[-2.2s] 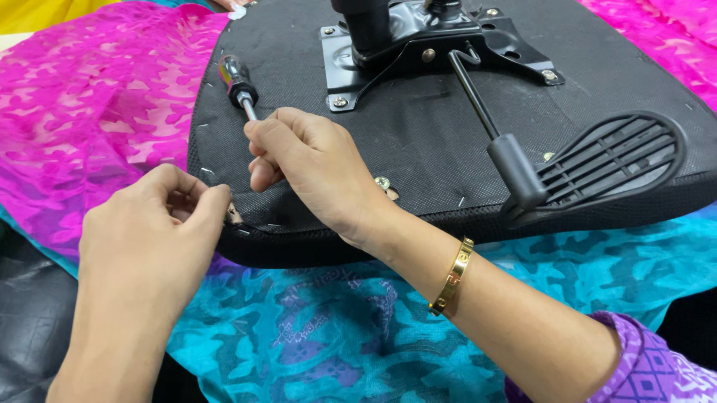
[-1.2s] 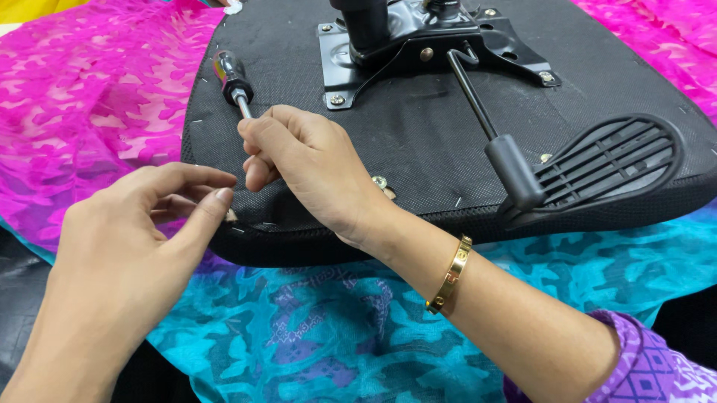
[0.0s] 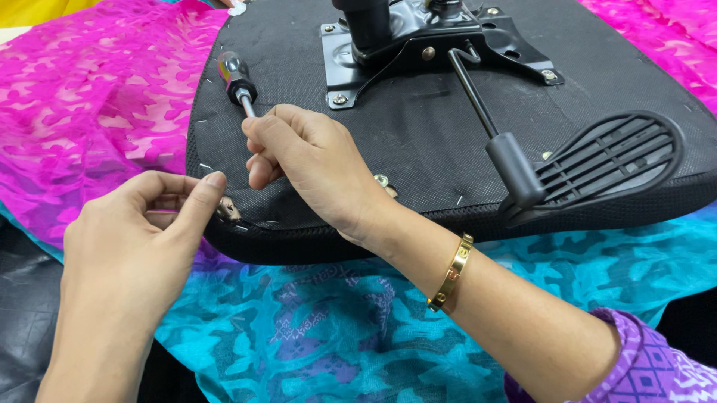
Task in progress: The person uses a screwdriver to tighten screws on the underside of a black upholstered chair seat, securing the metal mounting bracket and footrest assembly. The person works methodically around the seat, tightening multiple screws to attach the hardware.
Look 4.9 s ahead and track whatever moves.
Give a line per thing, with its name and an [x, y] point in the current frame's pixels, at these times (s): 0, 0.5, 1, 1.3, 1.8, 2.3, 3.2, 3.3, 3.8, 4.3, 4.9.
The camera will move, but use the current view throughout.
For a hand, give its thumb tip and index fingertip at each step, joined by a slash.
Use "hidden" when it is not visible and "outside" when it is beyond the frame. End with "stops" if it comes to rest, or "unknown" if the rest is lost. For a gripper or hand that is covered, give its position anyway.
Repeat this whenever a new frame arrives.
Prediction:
black-handled screwdriver: [242, 92] [249, 91] [293, 56] [271, 49] [278, 31] [238, 7] outside outside [232, 5] [269, 7] [264, 14]
long silver screw: [224, 206] [224, 207] [230, 208] [226, 209] [232, 209] [203, 211] stops
left hand: [217, 184]/[193, 196] [212, 189]/[193, 204] [220, 197]/[208, 192] [225, 174]/[202, 199] [224, 202]/[212, 193] outside outside outside outside outside outside
right hand: [256, 119]/[255, 154] [273, 110]/[257, 146] [277, 105]/[267, 133] [266, 114]/[258, 140] [272, 114]/[258, 134] [251, 133]/[239, 137] [268, 139]/[264, 78] [271, 143]/[267, 86] [269, 147]/[264, 126] [268, 147]/[272, 129] [271, 145]/[276, 128]

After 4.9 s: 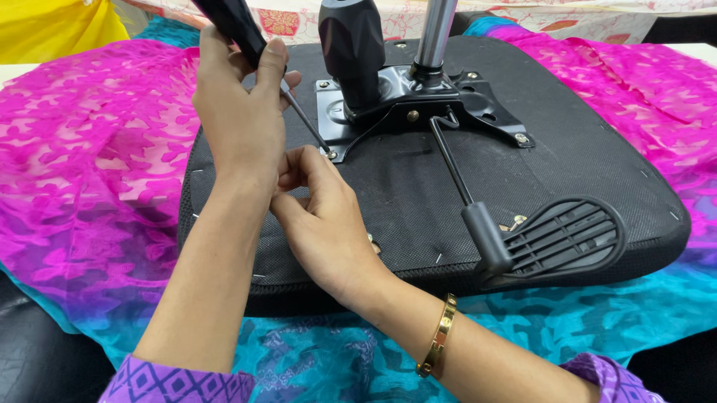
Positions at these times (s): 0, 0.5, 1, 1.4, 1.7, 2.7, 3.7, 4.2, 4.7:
black-handled screwdriver: [274, 78] [271, 79] [281, 71] [279, 72] [278, 76] [278, 73] [301, 64] [307, 57] [304, 58]
silver bracket screw: [332, 154] [332, 154] [332, 154] [332, 154] [332, 154] hidden [314, 148] [320, 150] [322, 152]
left hand: [277, 41]/[254, 32] [277, 43]/[257, 39] [293, 44]/[267, 29] [293, 46]/[262, 31] [291, 51]/[263, 35] [278, 40]/[278, 43] [276, 58]/[310, 56] [319, 80]/[301, 52] [319, 80]/[305, 55]
right hand: [274, 193]/[279, 177] [274, 191]/[280, 174] [278, 197]/[283, 179] [278, 196]/[280, 174] [277, 196]/[281, 177] [306, 164]/[304, 114] [302, 111]/[306, 100] [314, 107]/[310, 110] [315, 114]/[315, 100]

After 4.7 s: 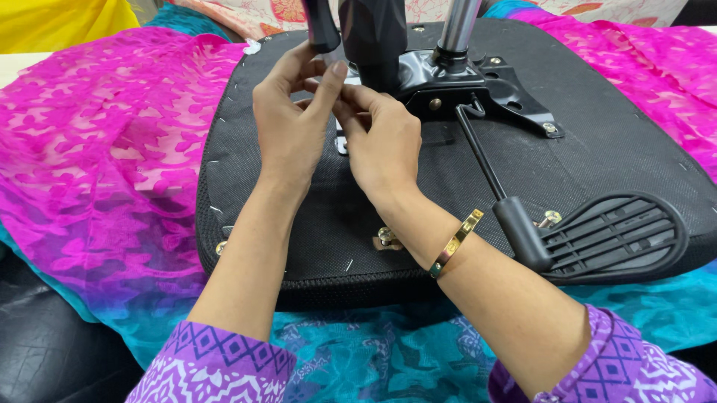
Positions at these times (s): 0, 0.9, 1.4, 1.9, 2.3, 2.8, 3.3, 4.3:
black-handled screwdriver: [325, 43] [333, 39] [332, 43] [352, 34] [325, 40] [341, 33] [329, 36] [341, 30]
left hand: [342, 66]/[327, 39] [344, 72]/[352, 59] [356, 84]/[336, 76] [350, 75]/[353, 57] [350, 85]/[329, 77] [352, 80]/[347, 61] [353, 76]/[334, 69] [346, 85]/[349, 70]
right hand: [336, 104]/[336, 88] [342, 105]/[339, 87] [333, 110]/[344, 102] stops

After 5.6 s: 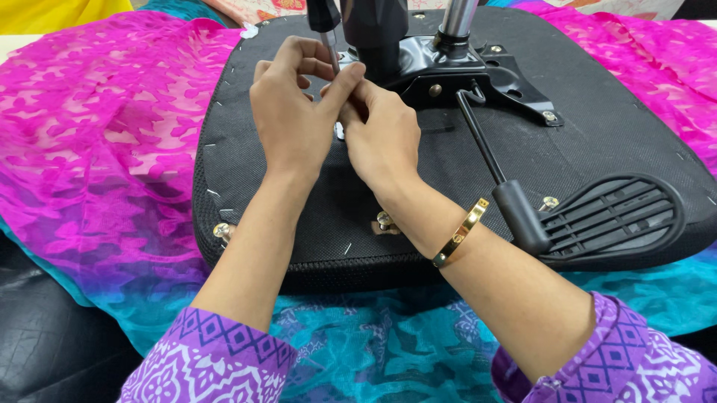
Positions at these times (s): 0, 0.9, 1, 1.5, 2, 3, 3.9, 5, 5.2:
black-handled screwdriver: [324, 22] [379, 6] [379, 7] [376, 5] [378, 8] [387, 8] stops
left hand: [360, 68]/[331, 63] [351, 120]/[352, 92] [355, 115]/[348, 95] [349, 117]/[345, 97] [347, 112]/[344, 107] [343, 112]/[332, 115] [349, 111]/[335, 119] [355, 118]/[347, 115] [355, 110]/[337, 118]
right hand: [337, 96]/[332, 93] [355, 82]/[347, 76] [350, 83]/[344, 77] [350, 85]/[342, 80] [351, 83]/[345, 79] [356, 81]/[347, 75] stops

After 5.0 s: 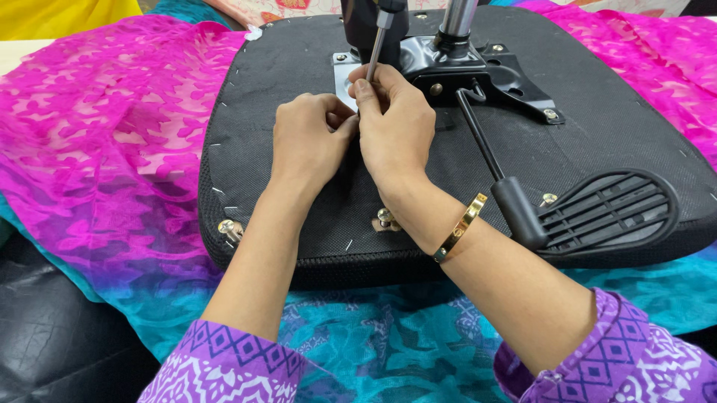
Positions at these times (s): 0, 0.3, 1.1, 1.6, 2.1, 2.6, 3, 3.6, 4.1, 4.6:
black-handled screwdriver: [388, 8] [387, 7] [390, 7] [389, 7] [391, 9] [388, 9] [382, 5] outside outside [619, 0]
silver bracket screw: [356, 128] [356, 128] hidden hidden hidden hidden [351, 125] [337, 125] [357, 126] [364, 128]
left hand: [357, 117]/[348, 114] [357, 109]/[338, 117] [353, 119]/[357, 107] [354, 116]/[355, 104] [359, 119]/[355, 103] [359, 117]/[353, 99] [343, 118]/[353, 95] [352, 124]/[357, 110] [350, 123]/[358, 113] [354, 123]/[365, 115]
right hand: [359, 81]/[353, 75] [360, 82]/[354, 75] [361, 80]/[352, 75] [362, 79]/[353, 75] [362, 80]/[355, 75] [362, 81]/[353, 75] [361, 82]/[354, 77] [398, 58]/[367, 91] outside/[511, 38] [681, 53]/[641, 81]

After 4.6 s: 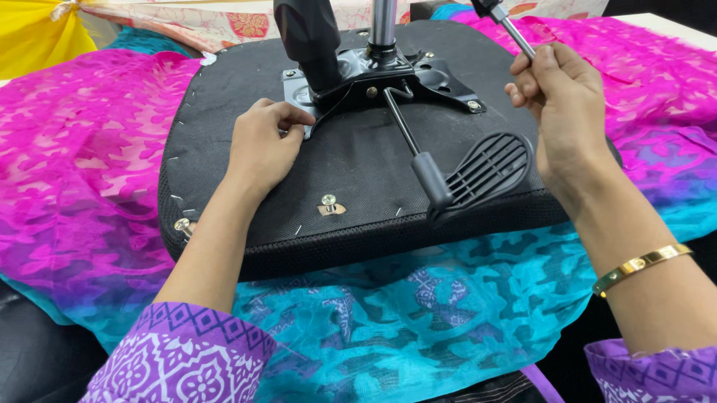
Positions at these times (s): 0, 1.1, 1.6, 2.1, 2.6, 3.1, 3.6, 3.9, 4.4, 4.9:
black-handled screwdriver: [491, 7] [521, 4] [513, 17] [508, 19] [503, 14] [508, 15] [508, 16] [506, 13] [491, 7] outside
left hand: [298, 126]/[308, 118] [496, 35]/[506, 2] [541, 17]/outside outside [532, 14]/outside [505, 19]/outside [519, 30]/[507, 6] [497, 40]/[498, 23] [496, 35]/[478, 28] [463, 97]/[468, 94]
right hand: [544, 45]/[520, 70] [490, 69]/[487, 68] [489, 70]/[473, 64] [490, 63]/[476, 56] [484, 71]/[473, 66] [486, 74]/[473, 68] [482, 78]/[472, 68] [478, 78]/[473, 74] [473, 79]/[466, 77] [508, 67]/[498, 67]

